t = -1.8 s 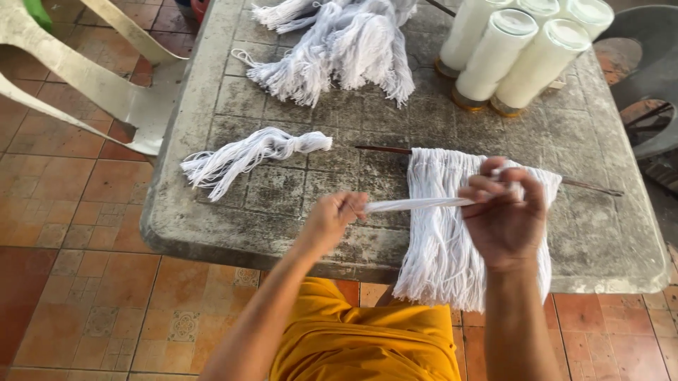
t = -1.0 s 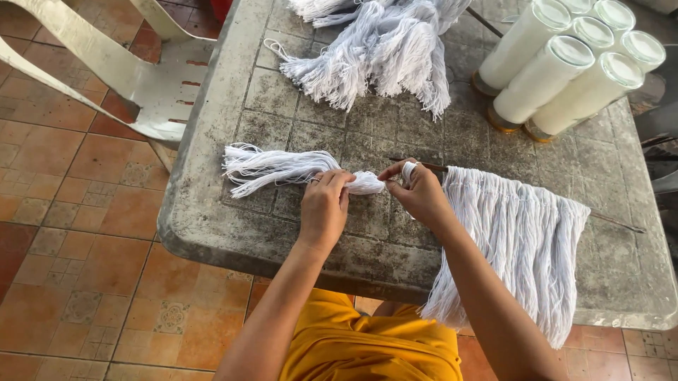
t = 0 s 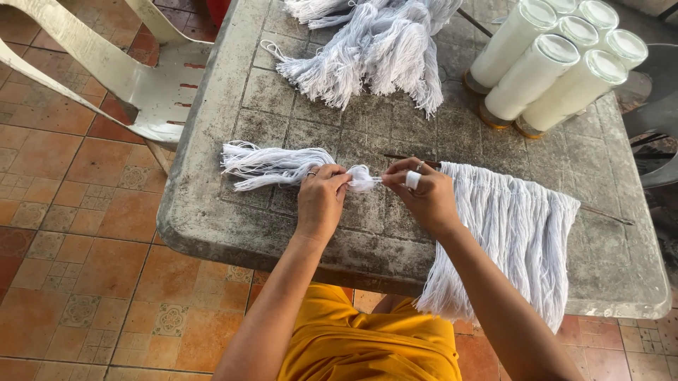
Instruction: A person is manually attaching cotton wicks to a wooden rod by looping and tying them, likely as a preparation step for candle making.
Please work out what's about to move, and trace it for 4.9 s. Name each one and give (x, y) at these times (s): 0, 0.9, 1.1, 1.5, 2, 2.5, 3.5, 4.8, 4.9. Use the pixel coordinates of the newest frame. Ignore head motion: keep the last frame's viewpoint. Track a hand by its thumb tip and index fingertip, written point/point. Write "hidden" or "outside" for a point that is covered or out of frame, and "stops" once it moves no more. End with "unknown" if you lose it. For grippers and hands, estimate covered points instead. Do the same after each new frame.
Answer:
small bunch of looped white wicks: (413, 181) (555, 322) (521, 211) (539, 211) (454, 247) (451, 247) (489, 220) (484, 224) (484, 225)
single white wick strand: (377, 180) (468, 314) (451, 243) (426, 221) (436, 213) (393, 224) (432, 231) (440, 232) (441, 233)
left hand: (345, 188)/(351, 182) (364, 168)/(374, 146) (467, 229)/(480, 212) (349, 216)/(357, 203) (380, 209)/(373, 207) (322, 227)/(316, 228) (450, 225)/(444, 212) (465, 221)/(458, 227) (465, 220)/(459, 226)
right hand: (387, 183)/(383, 183) (538, 313)/(552, 302) (477, 218)/(479, 204) (507, 205)/(507, 203) (383, 233)/(385, 233) (376, 242)/(379, 234) (443, 224)/(455, 230) (442, 230)/(448, 236) (442, 231)/(450, 237)

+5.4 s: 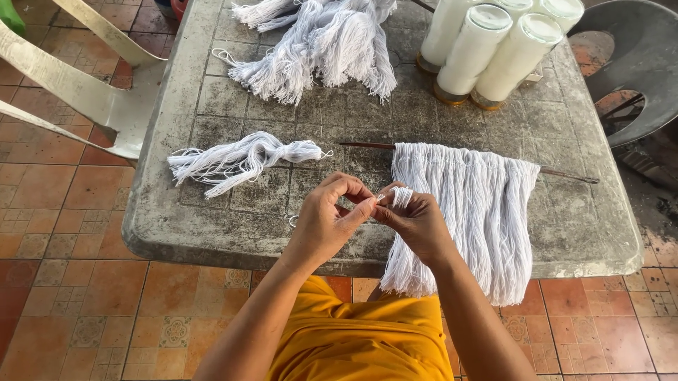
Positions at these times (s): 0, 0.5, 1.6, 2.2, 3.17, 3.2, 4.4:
small bunch of looped white wicks: (402, 198) (401, 197) (389, 178) (393, 222) (406, 218) (406, 218) (394, 220)
single white wick strand: (360, 210) (361, 209) (351, 190) (311, 251) (381, 204) (381, 204) (380, 211)
left hand: (371, 200)/(369, 203) (376, 203)/(372, 193) (341, 192)/(337, 189) (355, 215)/(358, 214) (384, 214)/(374, 205) (383, 212)/(375, 207) (378, 207)/(375, 208)
right hand: (364, 211)/(371, 214) (365, 209)/(369, 211) (356, 192)/(355, 185) (356, 217)/(358, 212) (384, 199)/(389, 198) (382, 199)/(388, 198) (390, 200)/(379, 206)

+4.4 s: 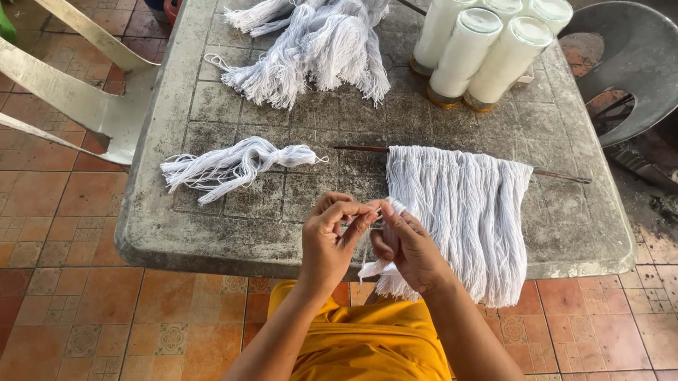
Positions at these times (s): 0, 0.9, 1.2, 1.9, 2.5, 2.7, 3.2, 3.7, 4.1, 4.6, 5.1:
small bunch of looped white wicks: (388, 228) (388, 231) (389, 235) (387, 218) (400, 213) (400, 219) (415, 215) (356, 207) (383, 199) (397, 193) (447, 189)
knotted bundle of white wicks: (237, 165) (237, 165) (237, 165) (237, 165) (237, 165) (237, 165) (237, 165) (234, 173) (233, 173) (221, 171) (221, 171)
single white wick strand: (374, 219) (369, 220) (366, 216) (359, 219) hidden hidden hidden hidden hidden hidden hidden
single white wick strand: hidden hidden hidden hidden hidden hidden hidden (314, 178) (309, 193) (356, 236) (338, 220)
left hand: (371, 216)/(369, 217) (362, 209)/(361, 215) (343, 202)/(350, 210) (356, 199)/(357, 207) (397, 229)/(385, 221) (386, 223)/(371, 214) (319, 197)/(316, 206) (291, 183)/(294, 174) (289, 179)/(296, 174) (353, 203)/(371, 187) (277, 209)/(280, 203)
right hand: (383, 208)/(373, 214) (380, 218)/(380, 228) (376, 218)/(372, 224) (359, 219)/(358, 209) (423, 195)/(383, 167) (433, 190)/(393, 173) (511, 174)/(506, 195) (322, 183)/(322, 168) (349, 198)/(347, 196) (364, 213)/(365, 206) (415, 197)/(416, 188)

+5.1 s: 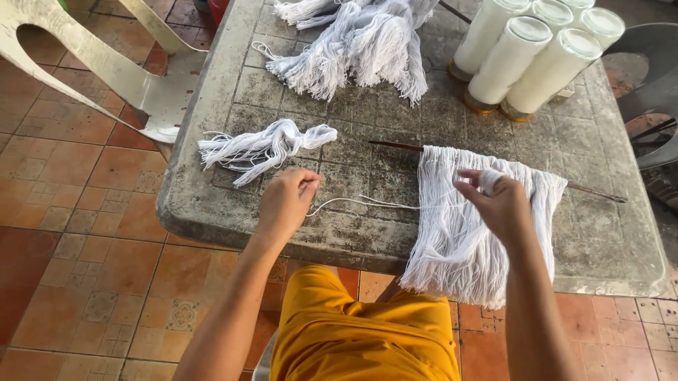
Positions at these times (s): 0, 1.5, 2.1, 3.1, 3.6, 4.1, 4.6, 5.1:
small bunch of looped white wicks: (489, 184) (405, 190) (429, 190) (433, 182) (467, 209) (461, 206) (448, 221) (435, 218)
single white wick strand: (376, 204) (346, 196) (393, 210) (392, 190) (379, 220) (391, 230) (439, 205) (430, 202)
left hand: (319, 188)/(321, 183) (299, 194)/(291, 196) (397, 184)/(396, 176) (383, 199)/(377, 199) (422, 210)/(426, 203) (445, 252)/(443, 256) (432, 198)/(428, 199) (426, 200)/(427, 203)
right hand: (456, 189)/(457, 180) (387, 202)/(391, 206) (385, 204)/(393, 203) (397, 192)/(399, 185) (436, 213)/(439, 208) (440, 196)/(444, 195) (433, 208)/(439, 210) (438, 194)/(432, 209)

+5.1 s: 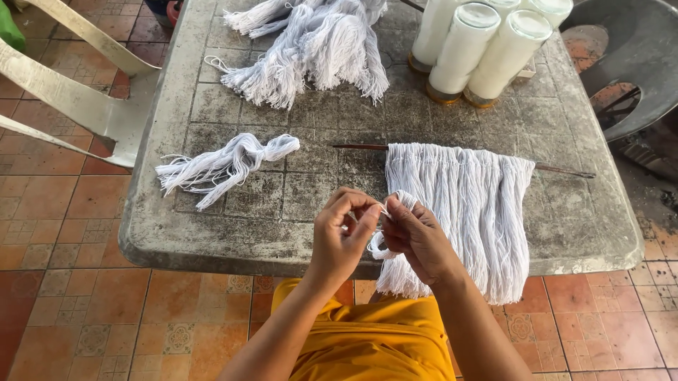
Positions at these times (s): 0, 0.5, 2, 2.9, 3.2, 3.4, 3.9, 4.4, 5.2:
small bunch of looped white wicks: (390, 224) (394, 228) (403, 219) (361, 211) (337, 219) (336, 214) (340, 210) (330, 197) (340, 199)
left hand: (375, 209)/(378, 212) (357, 201)/(366, 210) (396, 224)/(376, 205) (324, 223)/(325, 243) (352, 207)/(350, 202) (374, 201)/(370, 192) (341, 182)/(338, 181) (317, 158)/(316, 157) (331, 148)/(324, 148)
right hand: (391, 200)/(387, 215) (384, 217)/(382, 218) (425, 187)/(407, 182) (403, 195)/(395, 198) (385, 179)/(383, 187) (383, 180)/(378, 186) (370, 165)/(363, 164) (382, 157)/(385, 146) (383, 158)/(387, 147)

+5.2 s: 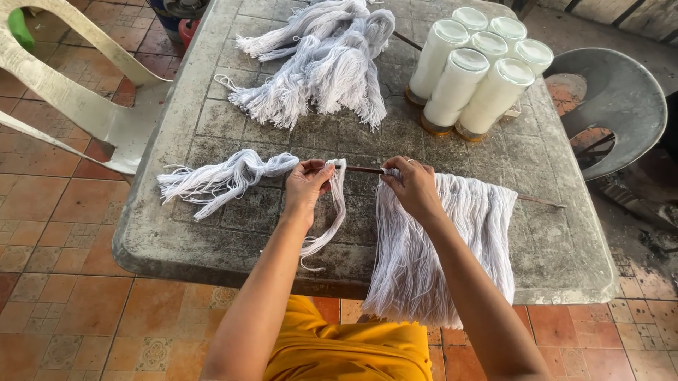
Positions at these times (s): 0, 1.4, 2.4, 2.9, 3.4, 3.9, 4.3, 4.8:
small bunch of looped white wicks: (338, 215) (344, 221) (371, 224) hidden hidden hidden hidden hidden
knotted bundle of white wicks: (228, 178) (228, 178) (228, 178) (228, 178) (239, 180) (245, 192) stops
wooden rod hung with white wicks: (447, 184) (427, 184) (434, 179) (440, 186) stops
left hand: (333, 166)/(326, 165) (376, 196)/(378, 192) (357, 213)/(358, 204) (410, 307)/(401, 298) (269, 196)/(270, 180) (281, 213)/(280, 193) (279, 217)/(293, 195) (282, 216)/(296, 199)
right hand: (381, 179)/(385, 169) (380, 184)/(374, 161) (375, 172)/(369, 159) (382, 178)/(373, 168) (328, 180)/(321, 171) (307, 189)/(303, 181) (311, 194)/(313, 188) (320, 189)/(317, 183)

